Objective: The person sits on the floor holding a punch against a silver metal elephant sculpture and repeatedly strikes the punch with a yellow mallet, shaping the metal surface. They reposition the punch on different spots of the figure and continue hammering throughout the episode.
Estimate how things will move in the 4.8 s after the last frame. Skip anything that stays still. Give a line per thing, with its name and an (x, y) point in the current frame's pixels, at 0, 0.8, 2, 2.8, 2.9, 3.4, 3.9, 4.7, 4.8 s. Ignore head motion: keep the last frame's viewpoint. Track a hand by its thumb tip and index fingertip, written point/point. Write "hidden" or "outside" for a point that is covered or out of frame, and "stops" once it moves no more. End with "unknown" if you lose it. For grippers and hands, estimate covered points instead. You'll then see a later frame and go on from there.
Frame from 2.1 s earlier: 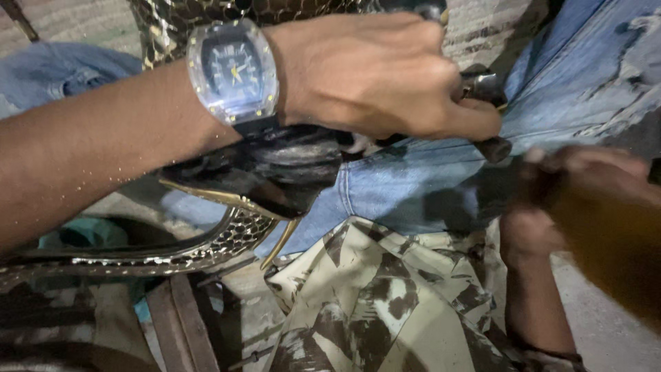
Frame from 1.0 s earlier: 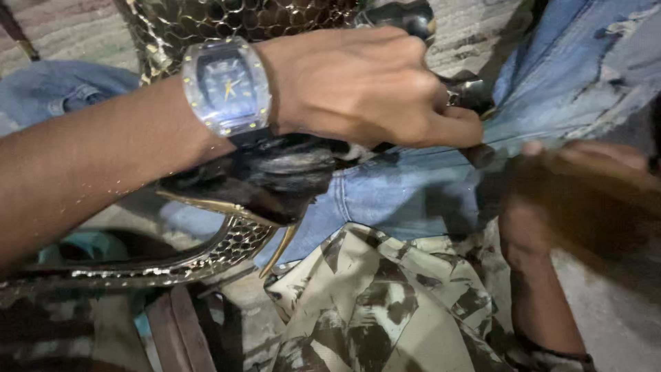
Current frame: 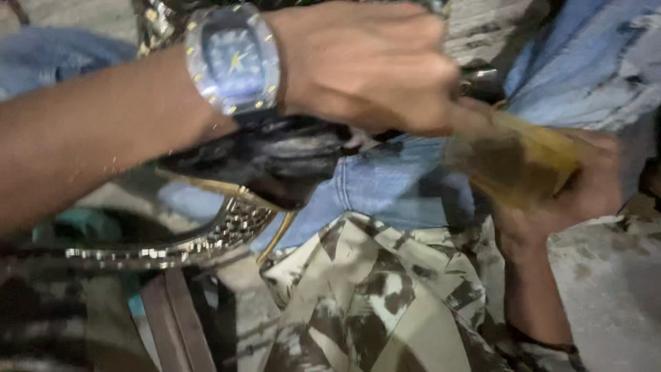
dark steel punch: (480, 147) (480, 146) (487, 127) (487, 131) stops
yellow tape-wrapped mallet: (514, 163) (620, 236) (617, 185) (577, 188) (606, 213) (613, 207) (540, 134) (547, 130) (622, 223)
left hand: (429, 113)/(476, 109) (434, 103)/(457, 105) (442, 105)/(489, 97) (452, 114)/(478, 103) (449, 106)/(491, 98) (447, 98)/(496, 94) (419, 96)/(480, 92) (455, 115)/(505, 103) (441, 108)/(488, 101)
right hand: (509, 154)/(558, 145) (523, 169)/(568, 149) (653, 219)/(610, 152) (539, 189)/(581, 152) (555, 183)/(576, 154) (606, 232)/(624, 166) (502, 153)/(569, 136) (514, 144)/(570, 131) (530, 150)/(584, 140)

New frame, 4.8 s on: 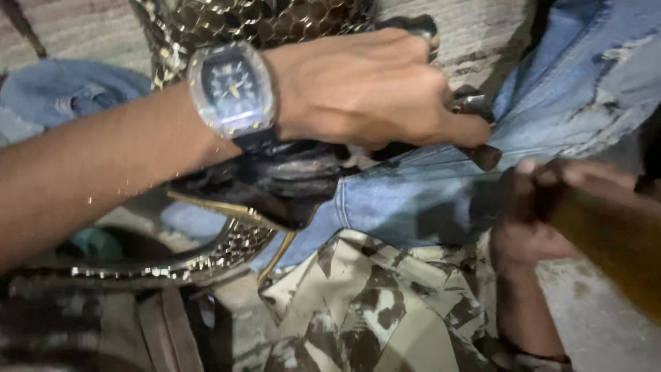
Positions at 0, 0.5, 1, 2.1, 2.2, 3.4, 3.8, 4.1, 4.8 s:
yellow tape-wrapped mallet: (613, 240) (620, 231) (582, 221) (531, 144) (584, 206) (615, 197) (612, 203) (505, 164) (601, 236)
left hand: (434, 130)/(478, 124) (433, 128)/(486, 117) (431, 133)/(468, 127) (414, 115)/(465, 116) (438, 127)/(451, 125) (430, 110)/(479, 109) (418, 116)/(488, 111) (433, 121)/(471, 121) (436, 124)/(475, 123)
right hand: (521, 170)/(571, 160) (533, 186)/(574, 169) (509, 195)/(565, 166) (542, 209)/(570, 157) (502, 189)/(557, 150) (518, 169)/(574, 160) (644, 225)/(596, 156) (494, 185)/(564, 158) (511, 185)/(567, 165)

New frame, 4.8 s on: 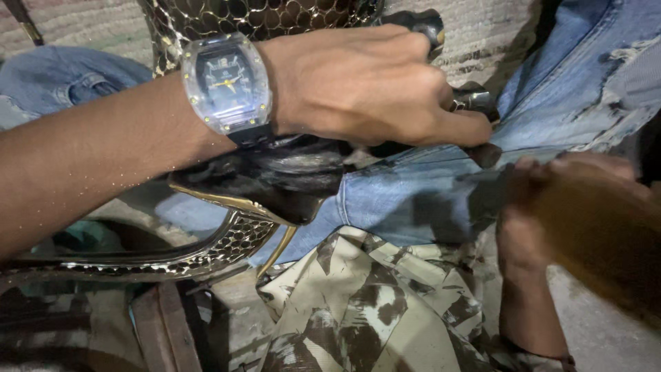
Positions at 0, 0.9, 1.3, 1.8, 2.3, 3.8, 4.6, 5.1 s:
dark steel punch: (481, 154) hidden hidden hidden hidden (493, 148) stops
yellow tape-wrapped mallet: (601, 236) (528, 175) (522, 161) (530, 162) (555, 166) (607, 210) (537, 172) (606, 210)
left hand: (438, 122)/(477, 121) (438, 136)/(478, 126) (443, 141)/(493, 127) (428, 125)/(475, 115) (446, 120)/(454, 116) (434, 106)/(490, 105) (434, 121)/(478, 112) (435, 116)/(470, 105)
right hand: (511, 183)/(568, 164) (526, 182)/(559, 160) (555, 191)/(571, 153) (491, 173)/(554, 139) (544, 156)/(573, 135) (521, 168)/(573, 144) (590, 200)/(591, 164) (564, 196)/(596, 169)

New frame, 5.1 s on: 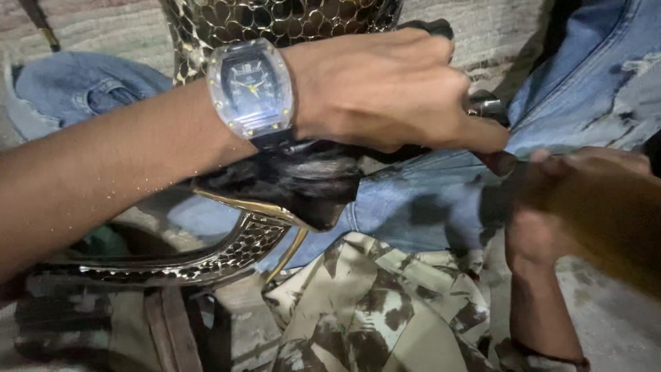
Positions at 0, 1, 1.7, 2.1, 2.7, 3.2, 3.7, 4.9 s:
dark steel punch: (496, 161) (493, 171) (494, 173) (492, 173) (496, 173) (488, 171) (486, 173) (502, 157)
yellow tape-wrapped mallet: (609, 222) (594, 229) (581, 214) (597, 231) (616, 241) (575, 192) (573, 193) (621, 183)
left hand: (442, 125)/(477, 114) (441, 130)/(471, 121) (442, 134)/(472, 123) (445, 137)/(477, 127) (450, 142)/(470, 126) (437, 137)/(471, 122) (406, 144)/(466, 94) (444, 119)/(493, 119)
right hand: (567, 207)/(600, 181) (515, 176)/(581, 179) (600, 243)/(572, 186) (611, 241)/(583, 191) (548, 212)/(583, 186) (525, 216)/(564, 185) (557, 213)/(607, 189) (501, 177)/(578, 173)

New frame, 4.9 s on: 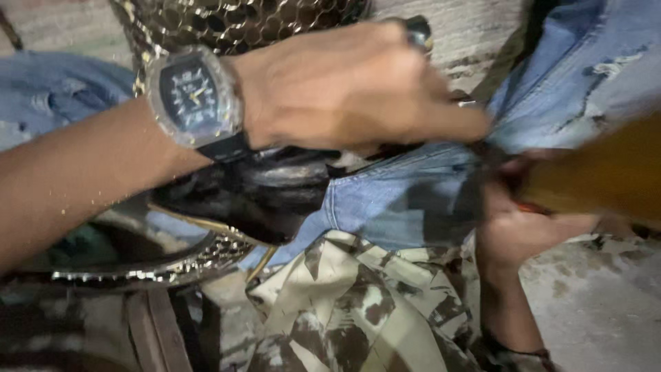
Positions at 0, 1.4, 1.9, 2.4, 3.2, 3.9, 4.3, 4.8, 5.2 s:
dark steel punch: (483, 152) (444, 43) (445, 72) (434, 60) (346, 159) (335, 160) (341, 154) (337, 158) (314, 147)
yellow tape-wrapped mallet: (601, 176) (560, 190) (553, 188) (547, 186) (535, 171) (570, 152) (568, 157) (581, 128) (589, 109)
left hand: (427, 114)/(475, 114) (403, 62)/(429, 42) (414, 90)/(431, 69) (414, 57)/(428, 59) (370, 163)/(360, 136) (354, 152)/(342, 139) (355, 153)/(343, 131) (353, 150)/(341, 139) (344, 140)/(322, 128)
right hand: (487, 171)/(560, 166) (513, 175)/(564, 172) (500, 176)/(562, 175) (483, 179)/(545, 181) (472, 182)/(534, 175) (512, 175)/(538, 158) (526, 175)/(562, 140) (524, 176)/(570, 118) (510, 149)/(534, 81)

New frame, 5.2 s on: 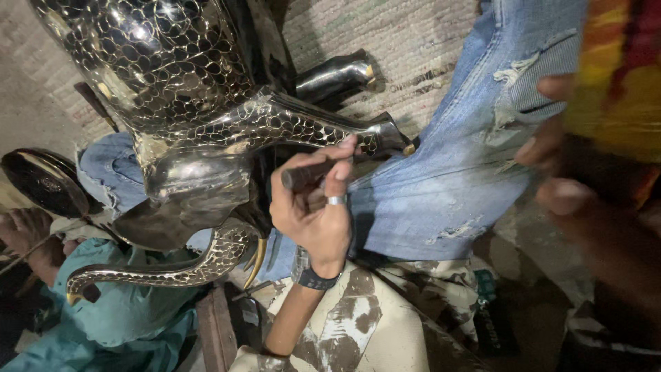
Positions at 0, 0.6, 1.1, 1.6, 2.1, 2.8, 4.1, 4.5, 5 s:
dark steel punch: (315, 172) (330, 149) hidden hidden hidden hidden hidden hidden hidden
yellow tape-wrapped mallet: (615, 93) (620, 156) (382, 175) (422, 177) (414, 167) (391, 174) (369, 148) (374, 150) (328, 170)
left hand: (342, 162)/(320, 154) (356, 144)/(336, 140) (390, 194)/(373, 169) (397, 196)/(380, 165) (399, 191)/(364, 175) (374, 191)/(363, 176) (362, 185)/(353, 166) (363, 184)/(352, 166) (357, 189)/(351, 174)
right hand: (519, 152)/(540, 72) (601, 147)/(607, 18) (568, 156)/(610, 32) (546, 171)/(577, 62) (527, 158)/(528, 63) (528, 113)/(483, 47) (514, 100)/(468, 69) (518, 100)/(468, 71) (520, 101)/(463, 63)

